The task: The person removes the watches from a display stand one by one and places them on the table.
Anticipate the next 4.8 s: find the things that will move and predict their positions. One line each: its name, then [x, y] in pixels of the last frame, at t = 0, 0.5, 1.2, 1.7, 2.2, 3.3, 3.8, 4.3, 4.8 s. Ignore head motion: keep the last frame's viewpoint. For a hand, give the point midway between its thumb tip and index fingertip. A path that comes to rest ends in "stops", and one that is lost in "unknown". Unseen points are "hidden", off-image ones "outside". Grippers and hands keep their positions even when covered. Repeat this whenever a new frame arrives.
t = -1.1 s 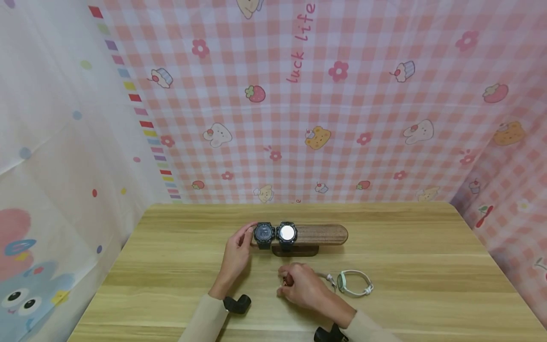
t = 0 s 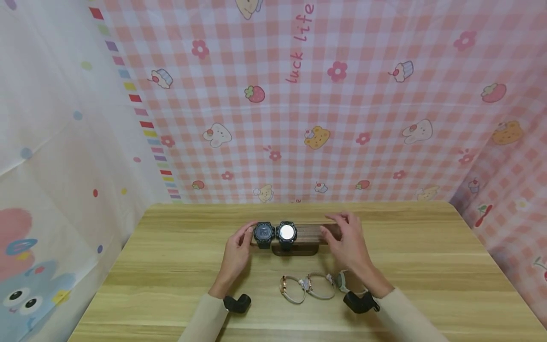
chunky black sports watch: [264, 234] [264, 234] [264, 234] [264, 234] [263, 233] [263, 233] [261, 233] [256, 234] [250, 234]
left hand: [255, 223] [255, 222] [254, 221] [252, 220] [266, 225] [267, 230] [266, 230] [262, 231] [255, 231]

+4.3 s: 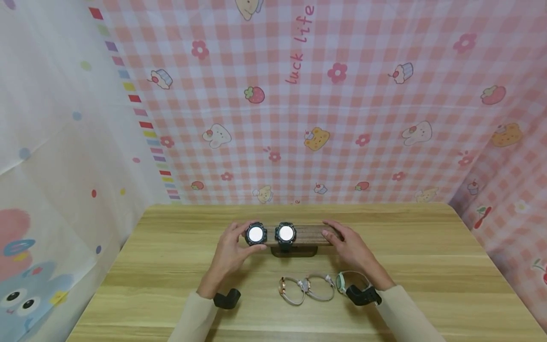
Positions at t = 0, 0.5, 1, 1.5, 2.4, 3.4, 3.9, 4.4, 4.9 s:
chunky black sports watch: [256, 235] [249, 235] [240, 238] [234, 246] [247, 270] [261, 281] stops
left hand: [261, 232] [254, 232] [245, 234] [239, 241] [253, 264] [268, 274] [270, 275] [271, 276] [271, 268]

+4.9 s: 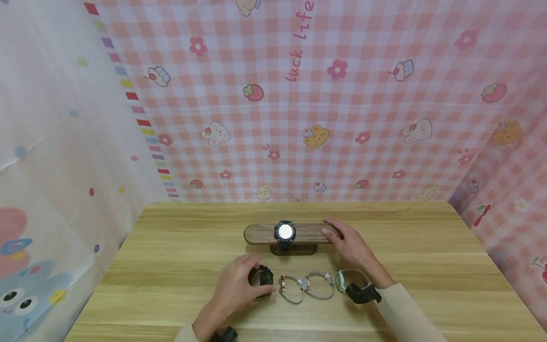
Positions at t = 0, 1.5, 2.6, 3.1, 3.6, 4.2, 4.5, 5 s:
black round-faced digital watch: [285, 234] [285, 233] [267, 232] [256, 232] [244, 232] [228, 243] [227, 250] [225, 261]
left hand: [270, 266] [286, 231] [269, 230] [259, 230] [248, 230] [234, 238] [232, 245] [230, 256]

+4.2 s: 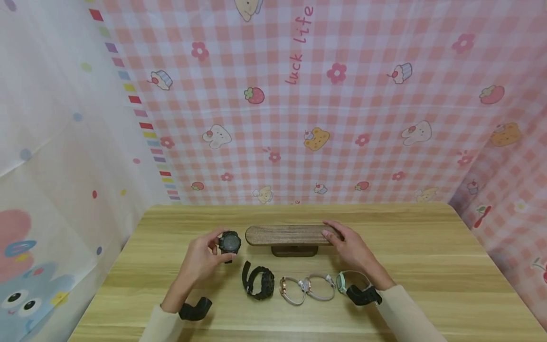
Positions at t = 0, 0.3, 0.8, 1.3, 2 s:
black round-faced digital watch: [229, 244] [228, 252] [226, 262] [226, 272] [228, 275]
left hand: [235, 239] [233, 247] [232, 257] [231, 267] [235, 270]

